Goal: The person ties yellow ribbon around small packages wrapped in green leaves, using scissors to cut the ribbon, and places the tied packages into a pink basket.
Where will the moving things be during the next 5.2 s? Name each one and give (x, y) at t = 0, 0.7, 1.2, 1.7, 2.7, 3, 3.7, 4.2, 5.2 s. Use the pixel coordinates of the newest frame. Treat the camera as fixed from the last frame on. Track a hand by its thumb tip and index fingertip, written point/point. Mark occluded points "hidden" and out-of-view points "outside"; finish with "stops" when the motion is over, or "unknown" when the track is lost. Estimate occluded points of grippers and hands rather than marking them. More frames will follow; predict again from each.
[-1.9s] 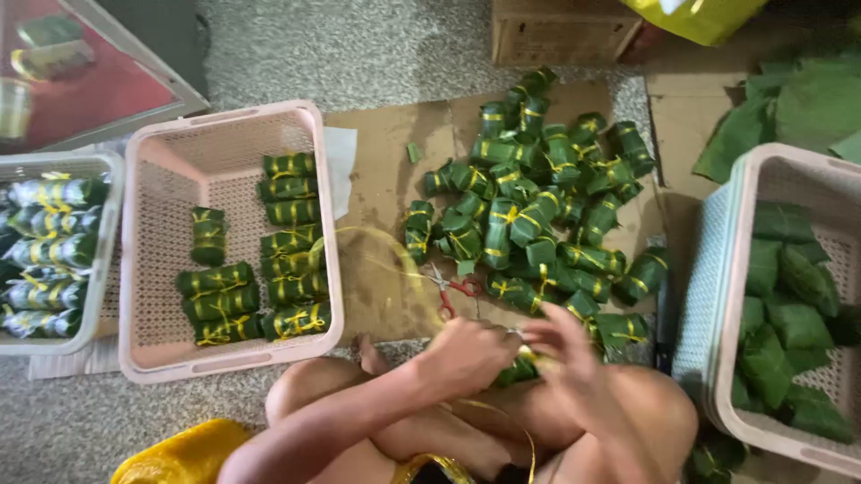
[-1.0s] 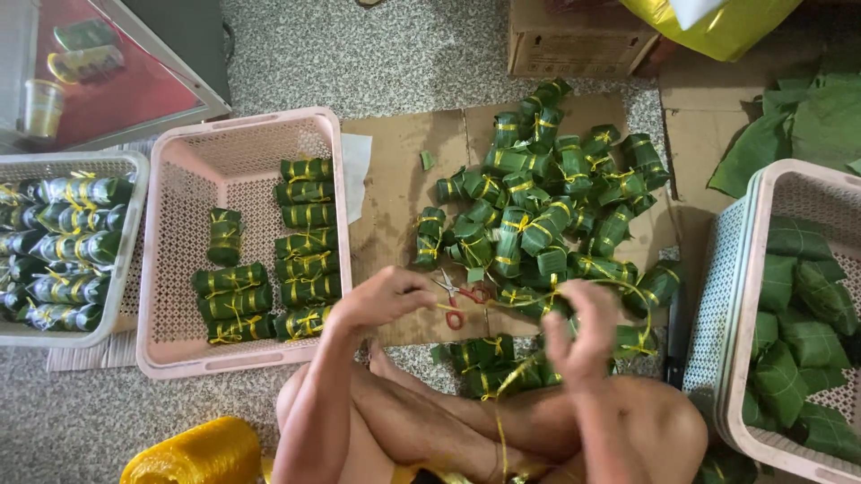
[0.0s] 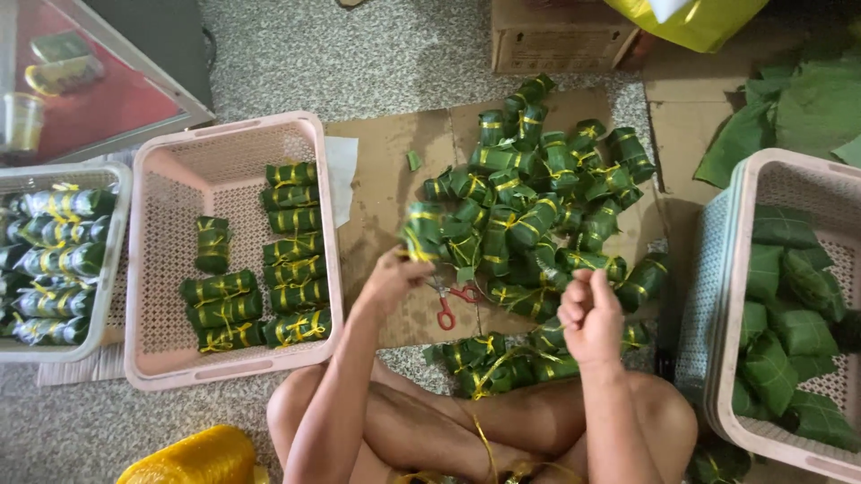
green leaf package tied with yellow ribbon: (422, 234) (498, 324) (488, 336) (492, 342) (489, 347) (488, 349) (507, 337) (508, 338) (515, 340)
yellow ribbon strand: (552, 273) (528, 296) (513, 296) (522, 302) (517, 300) (516, 302) (532, 306) (522, 315) (505, 316)
left hand: (436, 269)/(425, 259) (482, 338)/(490, 309) (470, 322)/(474, 315) (478, 348)/(491, 337) (486, 335)/(488, 327) (490, 354)/(491, 322) (487, 356)/(484, 308) (492, 352)/(502, 328) (501, 366)/(510, 355)
right hand: (601, 270)/(578, 272) (507, 297)/(497, 317) (489, 313)/(486, 339) (491, 321)/(480, 318) (486, 350)/(499, 321) (489, 341)/(495, 322) (523, 320)/(500, 313) (528, 320)/(487, 314) (524, 327)/(490, 313)

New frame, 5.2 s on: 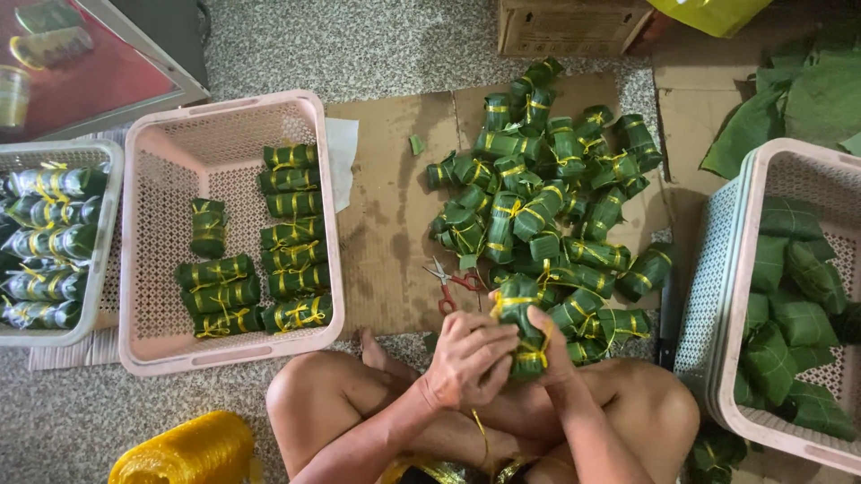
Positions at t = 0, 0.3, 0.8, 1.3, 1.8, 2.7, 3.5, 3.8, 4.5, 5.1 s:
green leaf package tied with yellow ribbon: (522, 328) (519, 330) (513, 332) (508, 333) (484, 304) (475, 311) (429, 278) (432, 278) (458, 292) (472, 321)
yellow ribbon strand: (511, 304) (493, 312) (493, 316) (505, 308) (539, 335) (512, 305) (495, 296) (488, 285) (489, 324) (486, 322)
left hand: (508, 354)/(517, 343) (460, 319)/(467, 320) (493, 329)/(485, 328) (488, 326)/(511, 332) (472, 299)/(479, 285) (478, 326)/(475, 295) (435, 288)/(425, 262) (439, 292)/(432, 277) (462, 315)/(452, 300) (484, 344)/(471, 314)
right hand: (530, 315)/(494, 301) (525, 332)/(511, 310) (513, 335)/(509, 294) (510, 327)/(499, 299) (502, 316)/(510, 309) (520, 311)/(510, 327) (539, 320)/(531, 322) (551, 314)/(554, 293) (499, 339)/(494, 338) (491, 329)/(479, 299)

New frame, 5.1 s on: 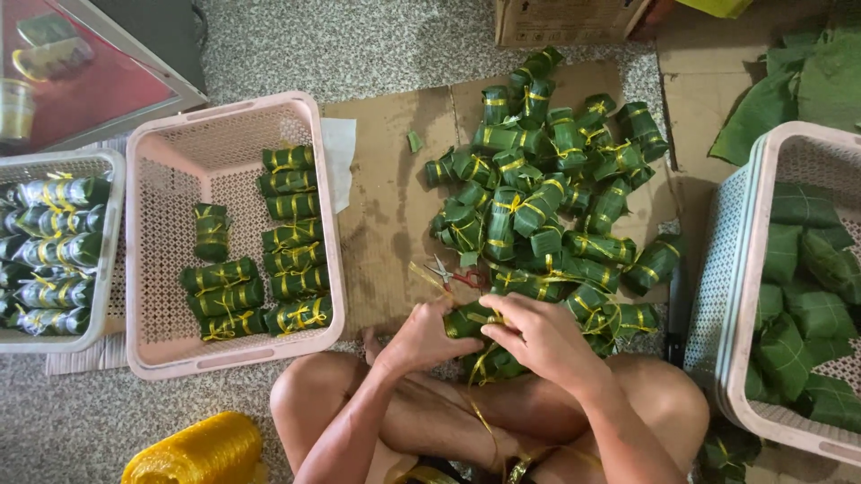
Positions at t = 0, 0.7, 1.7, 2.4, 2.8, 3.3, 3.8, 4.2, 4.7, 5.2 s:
green leaf package tied with yellow ribbon: (470, 320) (484, 311) (476, 298) (491, 356) (454, 301) (474, 289) (447, 303) (433, 303) (451, 292) (457, 295)
yellow ribbon strand: (484, 320) (494, 325) (497, 341) (470, 323) (451, 322) (490, 305) (448, 290) (434, 313) (453, 280) (465, 295)
left hand: (482, 343)/(470, 312) (480, 345)/(473, 330) (478, 318)/(473, 293) (478, 384)/(484, 351) (458, 308)/(454, 309) (479, 314)/(462, 272) (429, 260)/(441, 262) (421, 255)/(432, 258) (431, 268)/(441, 273) (464, 295)/(468, 292)
right hand: (488, 327)/(476, 297) (493, 337)/(479, 332) (511, 357)/(507, 344) (476, 321)/(486, 324) (475, 323)/(476, 318) (474, 300)/(477, 301) (437, 320)/(445, 302) (433, 325)/(462, 330) (456, 304)/(476, 312) (458, 305)/(471, 317)

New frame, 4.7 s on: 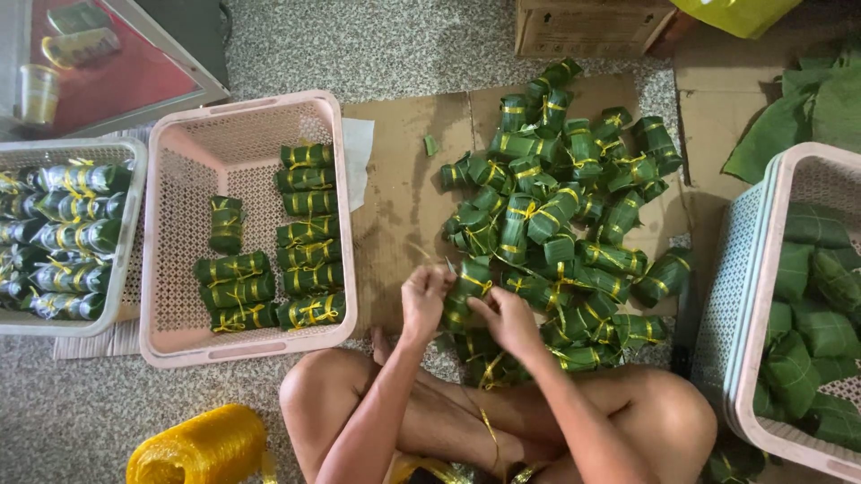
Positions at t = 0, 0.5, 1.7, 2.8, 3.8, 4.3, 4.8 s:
yellow ribbon strand: (464, 282) (475, 297) (481, 316) (478, 310) (491, 300) (471, 295) (471, 299)
left hand: (443, 269)/(452, 274) (474, 297)/(478, 294) (471, 303)/(473, 302) (473, 297)/(473, 296) (475, 300)/(477, 297) (468, 294)/(470, 292) (468, 303)/(470, 298)
right hand: (467, 306)/(485, 315) (468, 307)/(480, 319) (481, 296)/(482, 294) (483, 308)/(494, 314) (491, 273)/(493, 274) (470, 297)/(471, 297) (475, 303)/(474, 304)

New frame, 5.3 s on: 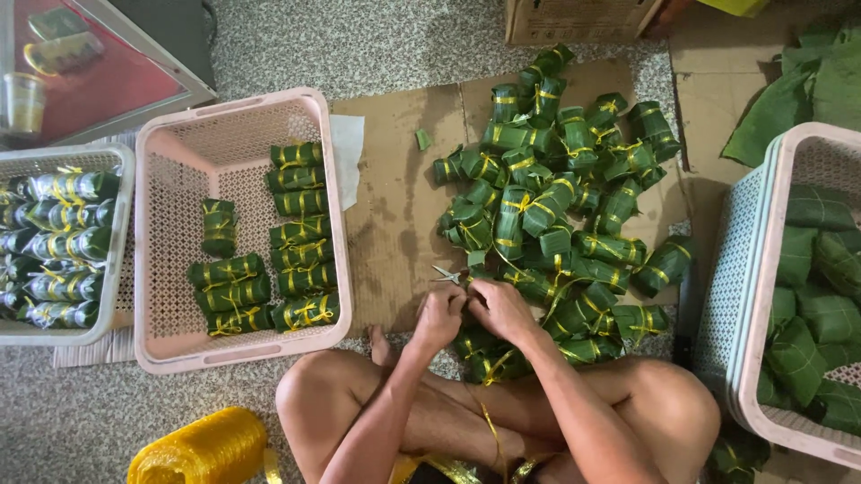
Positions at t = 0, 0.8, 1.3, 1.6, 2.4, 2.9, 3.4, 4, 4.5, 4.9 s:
green leaf package tied with yellow ribbon: (475, 282) (475, 282) (471, 291) (467, 294) (431, 297) (428, 290) (428, 285) (442, 285) (454, 276) (455, 283)
red-handled scissors: (448, 276) (448, 276) (448, 276) (448, 276) (459, 282) (470, 295) (482, 297) (462, 309) (464, 301) (484, 276)
yellow ribbon strand: (467, 293) (467, 297) (473, 303) (474, 298) (431, 295) (426, 291) (432, 283) (449, 315) (461, 320) (474, 368)
left hand: (465, 297)/(468, 297) (466, 297)/(465, 297) (455, 297)/(454, 301) (474, 314)/(478, 292) (420, 294)/(418, 303) (413, 292)/(412, 303) (415, 276)/(419, 273) (430, 274)/(435, 272) (458, 288)/(465, 285) (454, 319)/(443, 294)
right hand: (470, 302)/(471, 302) (468, 298)/(468, 300) (489, 300)/(491, 302) (484, 308)/(481, 308) (478, 296)/(487, 286) (479, 321)/(496, 304) (495, 327)/(509, 309) (470, 339)/(489, 318) (459, 319)/(478, 311) (486, 300)/(506, 298)

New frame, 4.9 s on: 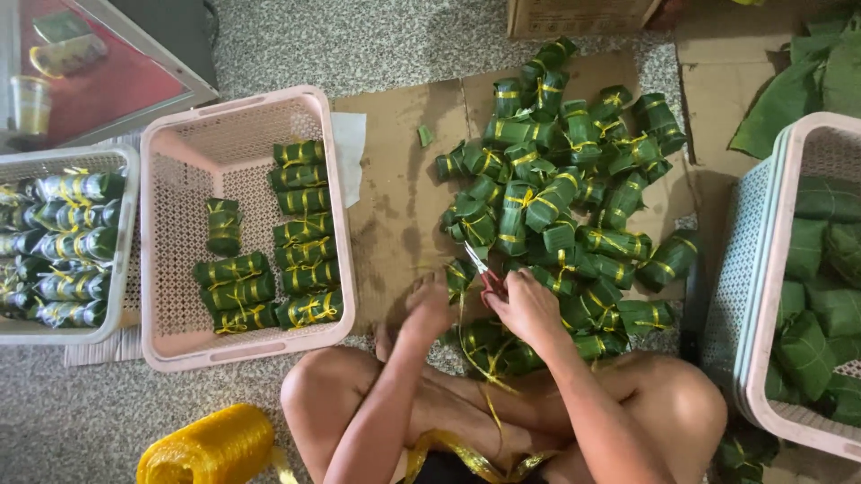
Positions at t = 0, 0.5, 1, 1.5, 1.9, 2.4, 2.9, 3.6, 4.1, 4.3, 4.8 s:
green leaf package tied with yellow ribbon: (453, 281) (247, 259) (197, 234) (230, 235) (229, 237) (240, 228) (214, 252) stops
green leaf package tied with yellow ribbon: (223, 227) (223, 227) (223, 227) (223, 227) (223, 227) (234, 214) (234, 214) (231, 224) (198, 233) stops
red-handled scissors: (484, 273) (462, 296) stops
pink perforated plastic basket: (245, 230) (245, 230) (245, 230) (245, 230) (245, 230) (245, 230) (245, 230) (245, 230) (245, 230) (242, 234) (286, 221)
yellow ribbon strand: (465, 343) (465, 343) (456, 398) (466, 399) (474, 398) (480, 396) (478, 393) (476, 396) (473, 397) (477, 393) (473, 386)
left hand: (456, 317)/(444, 291) (308, 242)/(304, 247) (237, 250)/(206, 228) (261, 225)/(215, 225) (257, 239)/(224, 241) (287, 233)/(242, 232) (242, 222)/(229, 206) (271, 220)/(249, 204) (322, 213)/(321, 216) (355, 234)/(337, 230) (393, 232)/(381, 224)
right hand: (487, 297)/(507, 295) (473, 312)/(484, 301) (440, 353)/(448, 335) (443, 348)/(448, 327) (445, 345)/(452, 326) (447, 345)/(458, 331) (445, 340)/(454, 324) (446, 342)/(455, 328) (447, 340)/(456, 333) (450, 331)/(461, 329) (467, 314)/(476, 323)

